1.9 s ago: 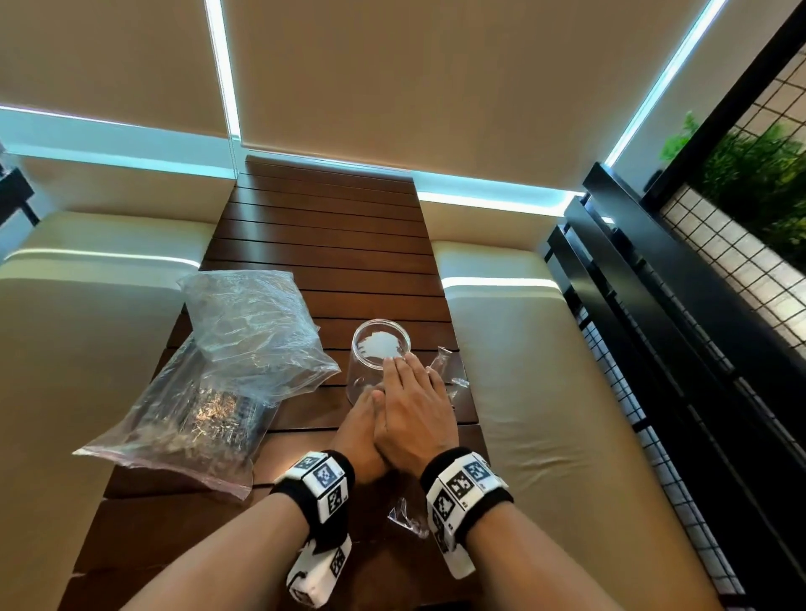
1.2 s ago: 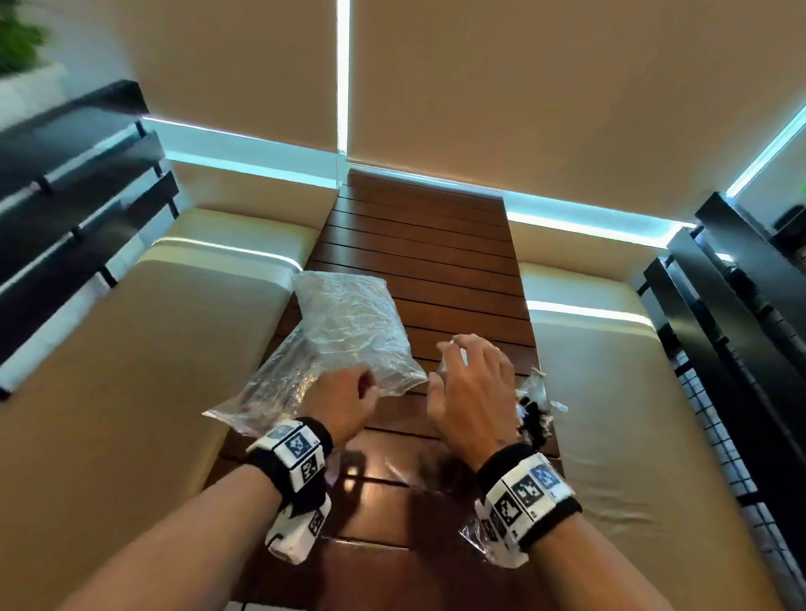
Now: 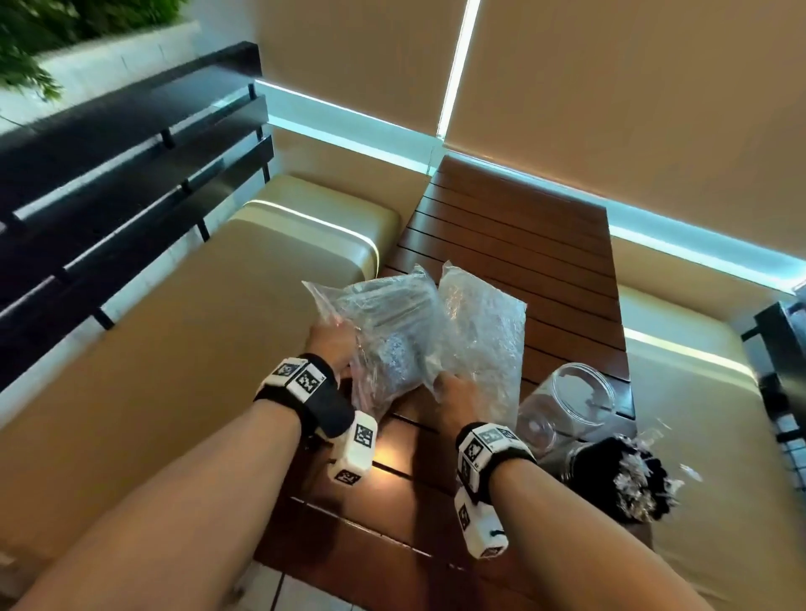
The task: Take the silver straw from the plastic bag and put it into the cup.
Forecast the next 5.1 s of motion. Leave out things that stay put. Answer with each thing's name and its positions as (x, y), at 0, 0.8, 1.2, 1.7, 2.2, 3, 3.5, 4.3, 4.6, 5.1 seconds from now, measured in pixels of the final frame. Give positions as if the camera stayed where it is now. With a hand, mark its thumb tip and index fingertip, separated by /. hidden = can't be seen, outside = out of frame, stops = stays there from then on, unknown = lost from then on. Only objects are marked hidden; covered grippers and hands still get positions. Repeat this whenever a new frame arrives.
clear zip bag of black straws: (384, 334) (404, 316) (372, 298) (375, 296) (366, 294) (415, 338) (399, 346) (412, 347) (406, 349) (413, 351)
clear bag of silver straws: (480, 338) (512, 432) (512, 432) (512, 432) (519, 367) (533, 357) stops
clear plastic cup: (565, 408) (598, 402) (531, 272) (449, 407) (407, 379) (463, 443) stops
left hand: (351, 323)/(360, 325) (381, 299)/(377, 302) (353, 268)/(349, 260) (357, 264)/(351, 258) (353, 267)/(350, 262) (429, 321)/(424, 320) (418, 352)/(416, 351) (400, 323)/(409, 322) (382, 302)/(380, 305) (401, 315)/(391, 306)
right hand: (439, 400)/(434, 396) (543, 405)/(553, 353) (508, 306)/(506, 274) (451, 392)/(434, 378) (430, 376)/(424, 373) (407, 341)/(428, 325) (421, 327)/(419, 331) (442, 328)/(437, 334) (465, 336)/(462, 349) (423, 364)/(452, 338)

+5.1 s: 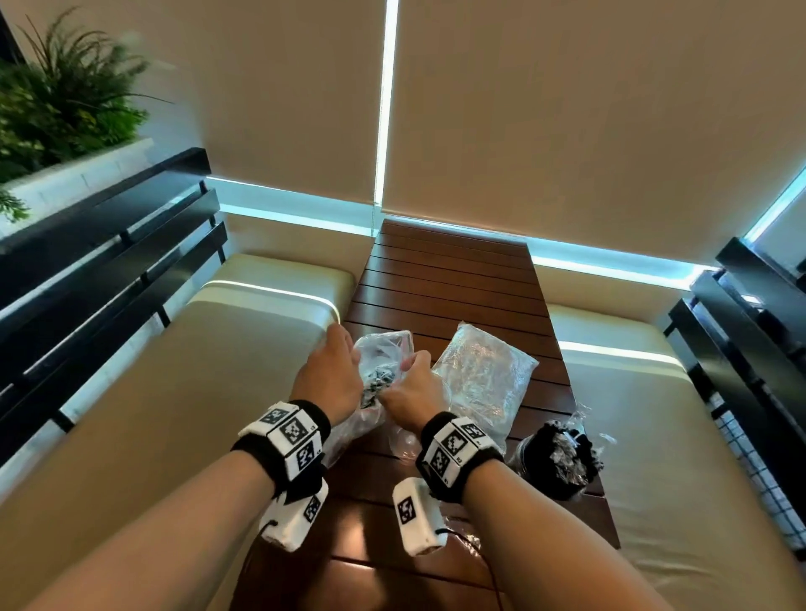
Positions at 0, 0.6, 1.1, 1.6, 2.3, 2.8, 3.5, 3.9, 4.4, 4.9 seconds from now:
clear zip bag of black straws: (373, 384) (372, 370) (372, 389) (353, 385) (346, 398) (338, 401) (336, 404) (342, 397) (365, 392) (369, 384)
left hand: (357, 354)/(347, 348) (366, 389)/(346, 369) (354, 358)/(349, 373) (345, 386)/(326, 360) (337, 371)/(339, 380) (341, 370)/(335, 386) (339, 375)/(333, 391) (328, 377)/(326, 390) (360, 367)/(356, 380) (352, 354)/(344, 369)
right hand: (383, 393)/(403, 367) (391, 380)/(395, 361) (379, 389)/(369, 388) (346, 400)/(334, 367) (340, 400)/(341, 397) (344, 394)/(351, 396) (342, 417)/(332, 412) (352, 410)/(350, 403) (362, 382)/(366, 381) (399, 364)/(396, 373)

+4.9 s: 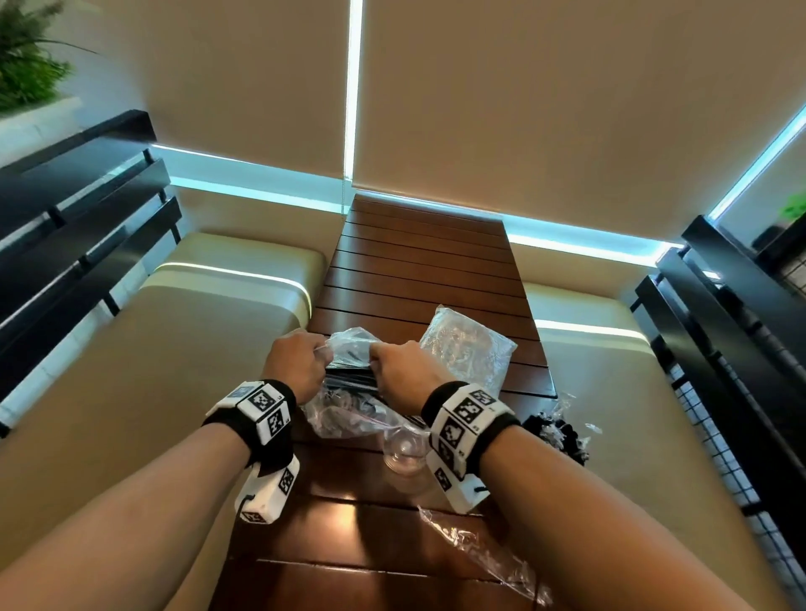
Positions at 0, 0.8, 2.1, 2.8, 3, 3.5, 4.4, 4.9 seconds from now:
clear zip bag of black straws: (346, 393) (371, 388) (404, 421) stops
clear plastic cup: (405, 443) (405, 443) (405, 443) (405, 443) (405, 443) (405, 443) (429, 435) (418, 447)
bunch of wrapped black straws: (353, 375) (477, 327) (464, 367) (377, 293) (371, 295) (413, 344) (473, 374) (433, 407)
left hand: (325, 350)/(317, 367) (320, 360)/(319, 366) (429, 373)/(441, 359) (406, 303)/(396, 316) (388, 304)/(377, 316) (411, 345)/(405, 344) (401, 430)/(430, 415) (408, 431)/(407, 433)
right hand: (378, 360)/(375, 371) (509, 324)/(503, 339) (476, 295)/(459, 339) (381, 382)/(376, 390) (403, 357)/(387, 330) (406, 258)/(391, 276) (489, 318)/(503, 334) (430, 381)/(439, 379)

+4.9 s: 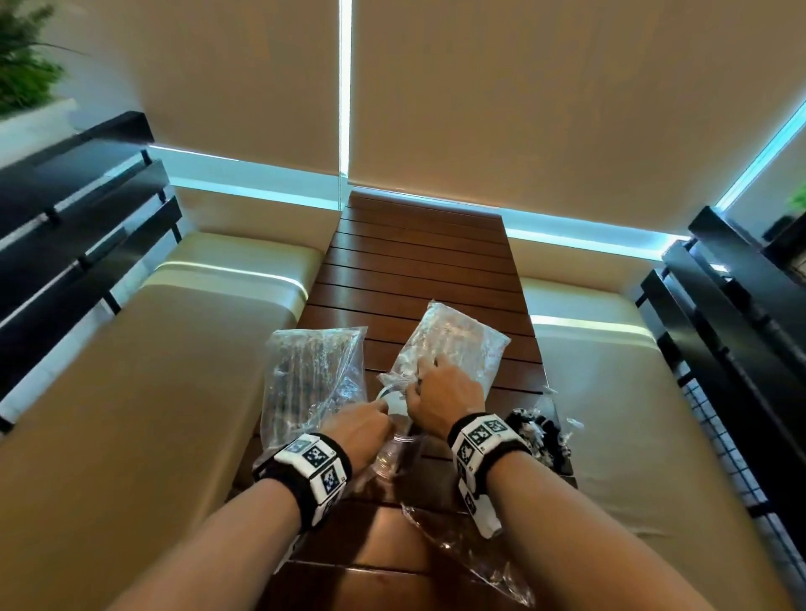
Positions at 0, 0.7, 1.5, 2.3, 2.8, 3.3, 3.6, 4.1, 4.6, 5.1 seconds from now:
clear zip bag of black straws: (312, 382) (312, 382) (275, 409) (256, 417) (294, 405) (323, 399) (315, 402) (300, 408) stops
bunch of wrapped black straws: (405, 403) (404, 421) stops
bunch of wrapped black straws: hidden hidden hidden hidden (318, 403) (400, 378) (384, 310) (326, 308) (368, 341) (427, 374)
left hand: (386, 428)/(386, 429) (375, 413)/(383, 405) (281, 393)/(292, 378) (284, 398)/(292, 394) (287, 389)/(297, 380) (304, 382)/(300, 371) (354, 403)/(350, 368) (366, 307)/(348, 331) (384, 332)/(385, 346) (379, 421)/(383, 402)
right hand: (408, 377)/(419, 375) (396, 352)/(404, 326) (305, 450)/(312, 448) unknown

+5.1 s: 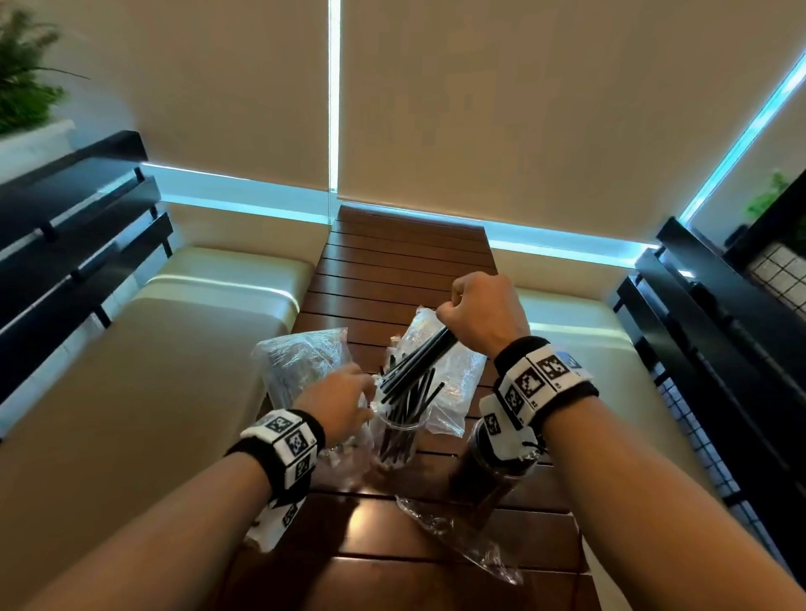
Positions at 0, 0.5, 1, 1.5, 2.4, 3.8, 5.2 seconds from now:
clear zip bag of black straws: (306, 374) (306, 374) (306, 374) (314, 391) (269, 410) (285, 401) (302, 409)
bunch of wrapped black straws: (418, 363) (411, 407) (391, 404) hidden hidden hidden hidden
bunch of wrapped black straws: hidden hidden hidden hidden hidden (321, 407) (376, 306)
left hand: (375, 411)/(378, 394) (379, 428)/(385, 433) (381, 436)/(381, 436) (319, 433)/(308, 414) (288, 395)/(297, 394) (296, 387)/(301, 386) (341, 441)/(336, 425)
right hand: (445, 302)/(459, 317) (410, 356)/(412, 359) (383, 377)/(389, 358) (356, 355)/(365, 360) (303, 447)/(315, 442) (310, 434)/(323, 430) (418, 356)/(430, 352)

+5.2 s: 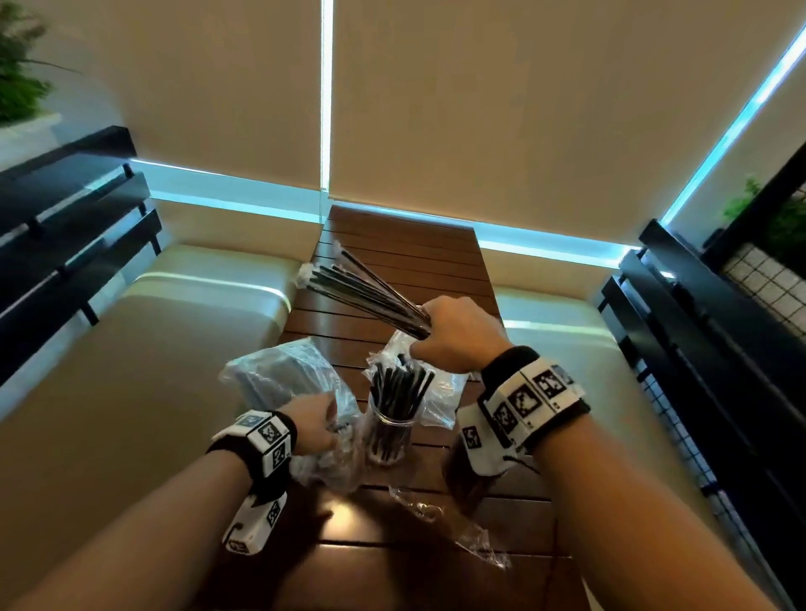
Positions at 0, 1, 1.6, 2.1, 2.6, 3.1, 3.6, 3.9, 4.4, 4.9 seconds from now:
clear zip bag of black straws: (300, 397) (317, 375) stops
clear plastic cup: (388, 432) (388, 432) (388, 432) (392, 435) (393, 432) (405, 426) stops
bunch of wrapped black straws: (371, 297) (387, 288) (411, 321) (429, 358) (414, 347) (418, 307) (355, 262) (370, 269) (380, 308) (419, 354)
left hand: (336, 430)/(331, 415) (404, 306)/(385, 313) (435, 365)/(412, 329) (365, 430)/(386, 415) (361, 424)/(378, 419) (446, 322)/(426, 323) (409, 259)/(387, 292) (413, 290)/(389, 308) (396, 316)/(387, 323) (443, 397)/(420, 365)
right hand: (412, 345)/(423, 341) (414, 164)/(382, 196) (425, 252)/(421, 245) (453, 290)/(455, 283) (444, 286)/(451, 297) (420, 248)/(419, 244) (362, 393)/(364, 391) (358, 383)/(350, 370) (365, 221)/(386, 274) (422, 303)/(442, 318)

